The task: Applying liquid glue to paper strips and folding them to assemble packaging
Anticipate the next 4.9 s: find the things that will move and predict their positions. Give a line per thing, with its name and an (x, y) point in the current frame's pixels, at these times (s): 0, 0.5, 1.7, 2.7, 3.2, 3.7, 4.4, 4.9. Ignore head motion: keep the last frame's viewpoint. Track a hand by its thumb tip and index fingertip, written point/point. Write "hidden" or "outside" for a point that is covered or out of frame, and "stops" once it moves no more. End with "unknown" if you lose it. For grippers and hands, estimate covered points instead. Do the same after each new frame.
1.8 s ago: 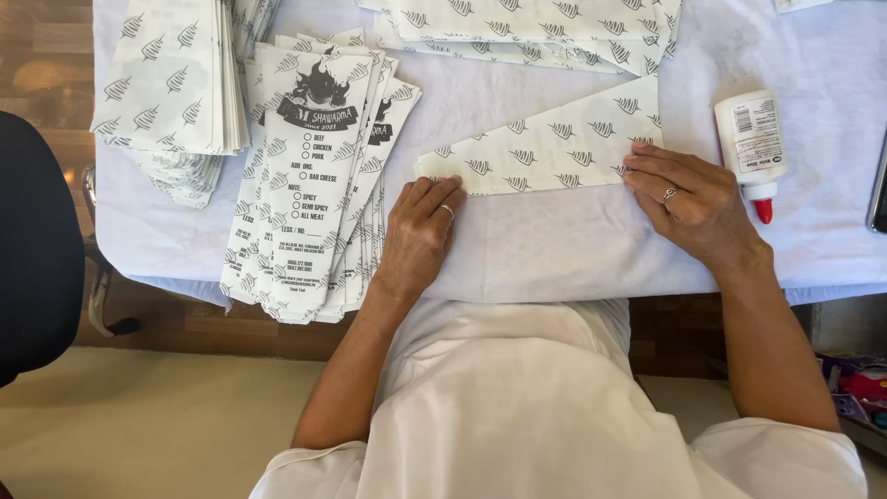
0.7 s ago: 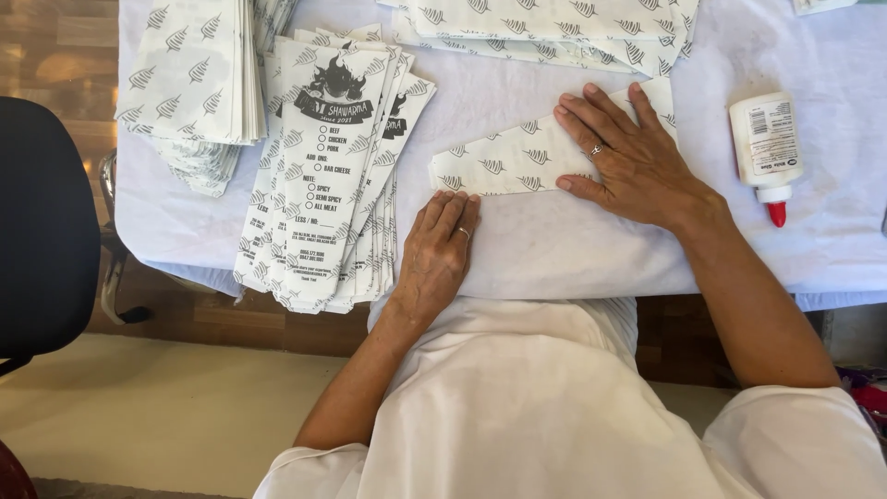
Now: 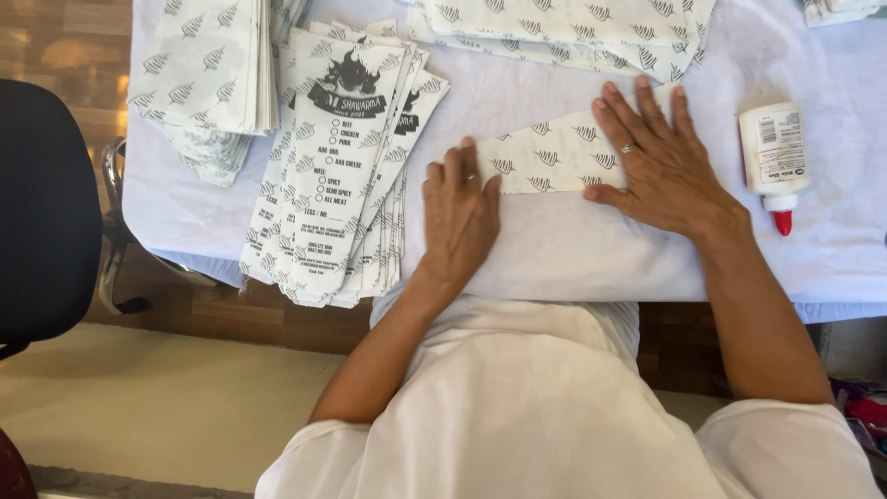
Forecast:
white glue bottle with red tip: (773, 154) (773, 154) (775, 131) (660, 184) (788, 176) (616, 184) (658, 148) (763, 150)
printed paper shawarma wrapper: (568, 152) (575, 149) (574, 172) (576, 161) (575, 163) (557, 156) (555, 166) (560, 164)
left hand: (496, 176)/(468, 137) (492, 192)/(522, 145) (498, 204)/(496, 180) (493, 168)/(492, 170) (490, 165)/(488, 168) (484, 158)/(484, 160) (503, 190)/(504, 173) (482, 210)/(482, 209)
right hand: (579, 192)/(596, 97) (585, 253)/(622, 160) (733, 166)/(733, 144) (627, 203)/(668, 177) (763, 178)/(805, 173) (587, 204)/(627, 172) (641, 158)/(709, 115) (660, 183)/(658, 187)

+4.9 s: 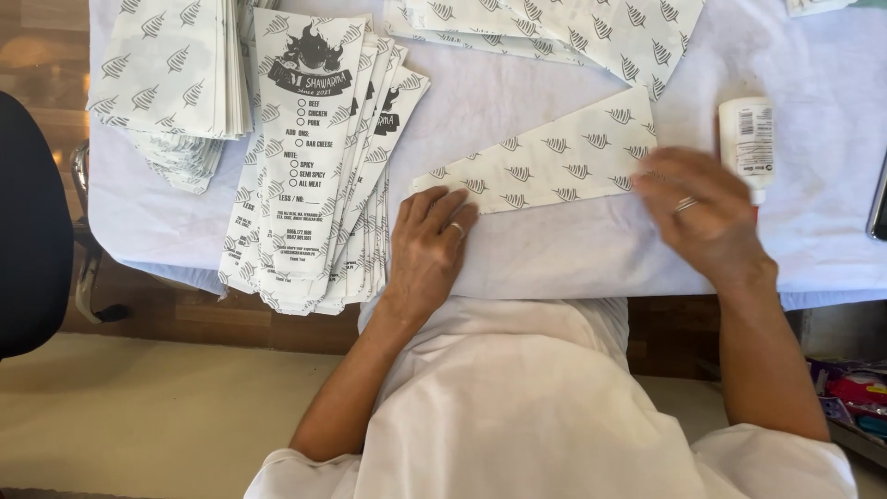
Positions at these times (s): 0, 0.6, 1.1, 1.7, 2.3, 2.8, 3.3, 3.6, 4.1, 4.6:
white glue bottle with red tip: (747, 141) (747, 141) (747, 141) (747, 141) (747, 141) (747, 141) (747, 141) (750, 144) (736, 175) (689, 163)
printed paper shawarma wrapper: (543, 162) (540, 165) (537, 161) (544, 166) (544, 165) (549, 214) (321, 154) (312, 156) stops
printed paper shawarma wrapper: hidden hidden hidden hidden (581, 16) (567, 6) (543, 155) (552, 158) (559, 147) (565, 146)
left hand: (466, 210)/(466, 210) (442, 219)/(453, 212) (463, 220)/(494, 211) (461, 198)/(450, 158) (543, 257)/(527, 197) (506, 261)/(508, 253) (302, 157)/(290, 155) (491, 193)/(493, 161) (497, 200)/(501, 170) (485, 143)/(472, 149)
right hand: (645, 180)/(642, 184) (622, 183)/(620, 189) (599, 204)/(594, 202) (566, 194)/(590, 107) (597, 171)/(618, 99) (606, 66)/(628, 8) (570, 211)/(560, 185) (717, 173)/(797, 119) (701, 187)/(750, 166) (658, 174)/(704, 155)

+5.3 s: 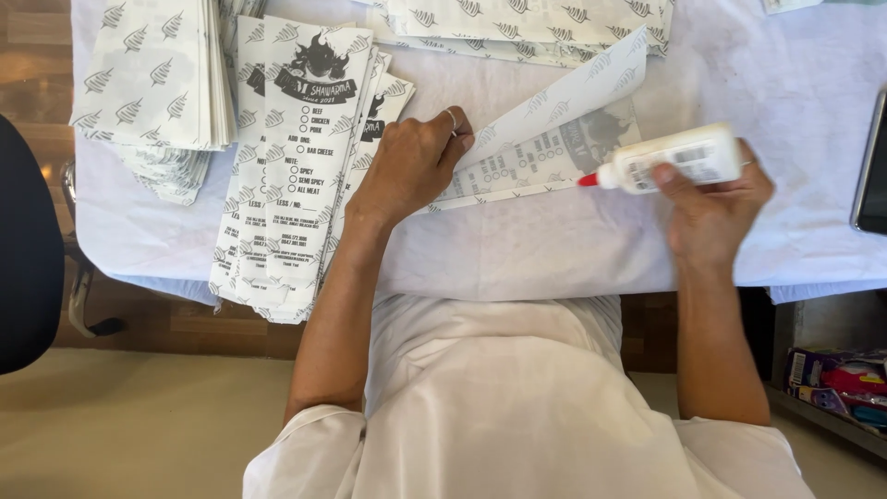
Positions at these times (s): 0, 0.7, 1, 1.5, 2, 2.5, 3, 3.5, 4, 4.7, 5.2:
white glue bottle with red tip: (671, 161) (468, 185) (693, 138) (737, 143) (737, 143) (737, 143) (718, 126) (808, 150) (623, 165) (750, 132) (716, 140)
printed paper shawarma wrapper: (534, 152) (540, 136) (533, 148) (537, 147) (526, 192) (451, 206) (324, 174) (310, 178) stops
printed paper shawarma wrapper: hidden hidden hidden hidden (536, 17) (519, 50) (542, 173) (558, 139) (556, 138) (550, 147) (548, 146)
left hand: (459, 135)/(456, 146) (455, 134)/(454, 145) (486, 237)/(493, 174) (487, 243)/(492, 191) (493, 245)/(451, 218) (429, 219)/(409, 195) (295, 156)/(276, 136) (502, 196)/(492, 178) (478, 175)/(478, 171) (475, 161)/(465, 173) (469, 155)/(454, 178)
right hand: (653, 167)/(690, 150) (465, 201)/(487, 176) (701, 119)/(744, 110) (494, 262)/(509, 180) (647, 136)/(660, 148) (609, 80)/(572, 67) (717, 157)/(711, 129) (769, 159)/(830, 118) (604, 182)/(646, 156) (727, 135)/(784, 138) (701, 152)/(750, 124)

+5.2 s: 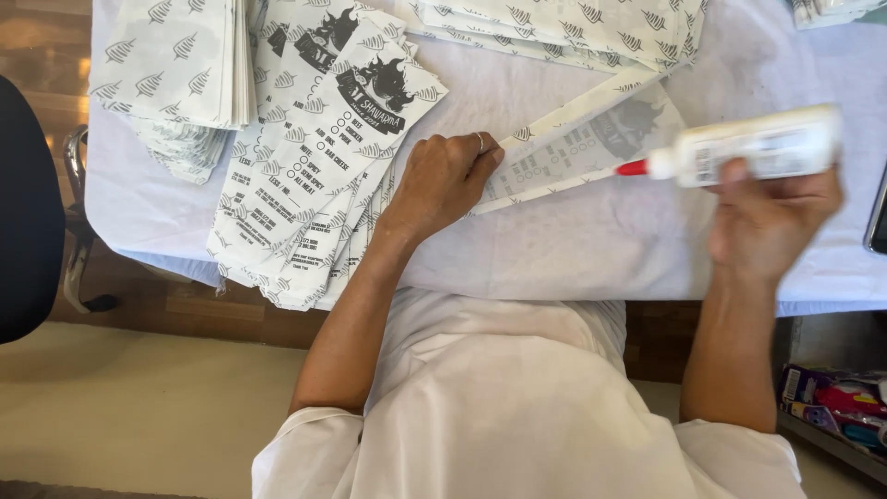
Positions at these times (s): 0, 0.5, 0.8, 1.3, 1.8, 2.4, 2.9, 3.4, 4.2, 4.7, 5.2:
white glue bottle with red tip: (746, 150) (782, 137) (720, 139) (542, 164) (723, 127) (755, 157) (755, 157) (755, 157) (820, 157) (640, 185) (809, 179)
printed paper shawarma wrapper: (571, 146) (571, 142) (568, 144) (572, 119) (562, 137) (566, 136) (553, 160) (436, 162) (327, 148) stops
printed paper shawarma wrapper: hidden hidden hidden hidden hidden hidden (556, 13) (591, 81) (570, 151) (573, 155) (578, 156)
left hand: (492, 150)/(476, 172) (495, 136)/(477, 156) (491, 132)/(473, 155) (477, 130)/(483, 138) (494, 190)/(510, 171) (489, 217)/(512, 186) (536, 245)/(533, 182) (397, 169)/(384, 149) (519, 191)/(515, 170) (493, 155)/(493, 155) (492, 144)/(487, 155)
right hand: (727, 161)/(778, 136) (763, 139)/(809, 142) (704, 146)/(751, 141) (528, 184)/(567, 156) (750, 113)/(757, 100) (532, 235)/(562, 154) (641, 86)/(655, 56) (624, 125)/(615, 117) (778, 165)/(833, 135) (617, 200)/(654, 179) (795, 178)/(833, 174)

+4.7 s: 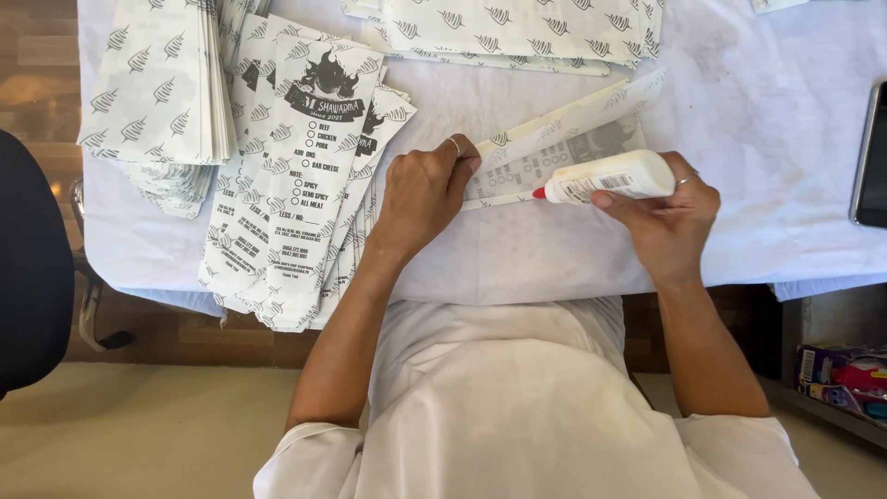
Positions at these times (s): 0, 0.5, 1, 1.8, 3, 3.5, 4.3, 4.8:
white glue bottle with red tip: (611, 179) (780, 157) (635, 165) (708, 123) (742, 155) stops
printed paper shawarma wrapper: (543, 155) (548, 156) (539, 153) (532, 151) (526, 150) (524, 152) (526, 151) (518, 157)
left hand: (468, 162)/(468, 162) (465, 152)/(462, 163) (464, 150)/(463, 162) (466, 205)/(475, 189) (453, 234)/(459, 201) (501, 233)/(498, 192) (490, 166)/(479, 135) (409, 202)/(396, 165)
right hand: (593, 196)/(626, 171) (767, 158)/(805, 149) (626, 175)/(656, 156) (721, 110)/(766, 103) (546, 244)/(542, 175) (520, 229)/(516, 165) (507, 211)/(513, 130) (561, 172)/(617, 75)

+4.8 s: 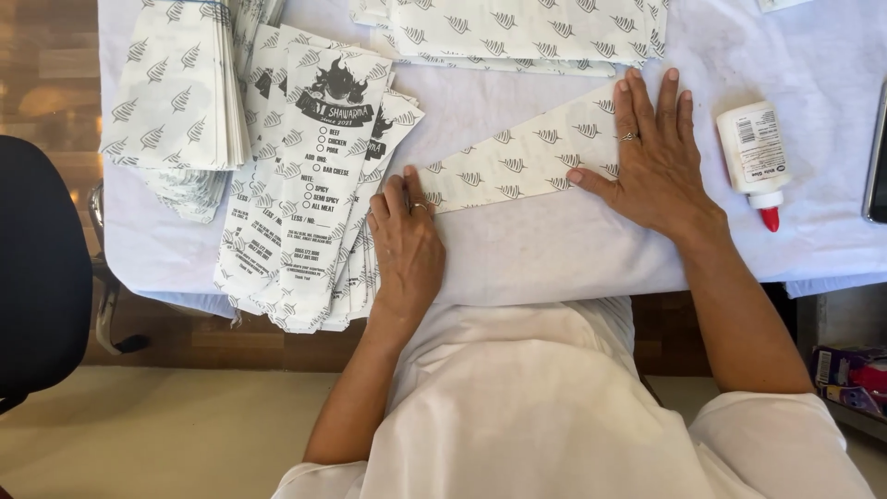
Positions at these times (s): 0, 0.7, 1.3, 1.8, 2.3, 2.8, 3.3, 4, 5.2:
white glue bottle with red tip: (754, 154) (754, 154) (753, 147) (739, 146) (680, 133) (762, 121) (560, 155) (751, 132) (756, 144)
printed paper shawarma wrapper: (527, 159) (534, 238) (306, 172) stops
printed paper shawarma wrapper: (527, 28) (521, 28) (553, 136) (560, 132) (555, 131) (556, 135) (541, 126) (541, 136) (540, 152)
left hand: (420, 206)/(407, 169) (498, 257)/(480, 267) (435, 173)/(436, 181) (481, 161)/(465, 181) (472, 151)/(465, 157) (471, 146)/(463, 157) (463, 140)/(464, 143) (479, 201)/(492, 182) (473, 215)/(449, 231)
right hand: (570, 174)/(624, 77) (572, 68)/(556, 35) (759, 154)/(824, 122) (722, 159)/(770, 138) (661, 143)/(708, 124) (746, 124)/(789, 121) (551, 166)/(587, 143) (774, 104)/(789, 95) (648, 167)/(680, 139)

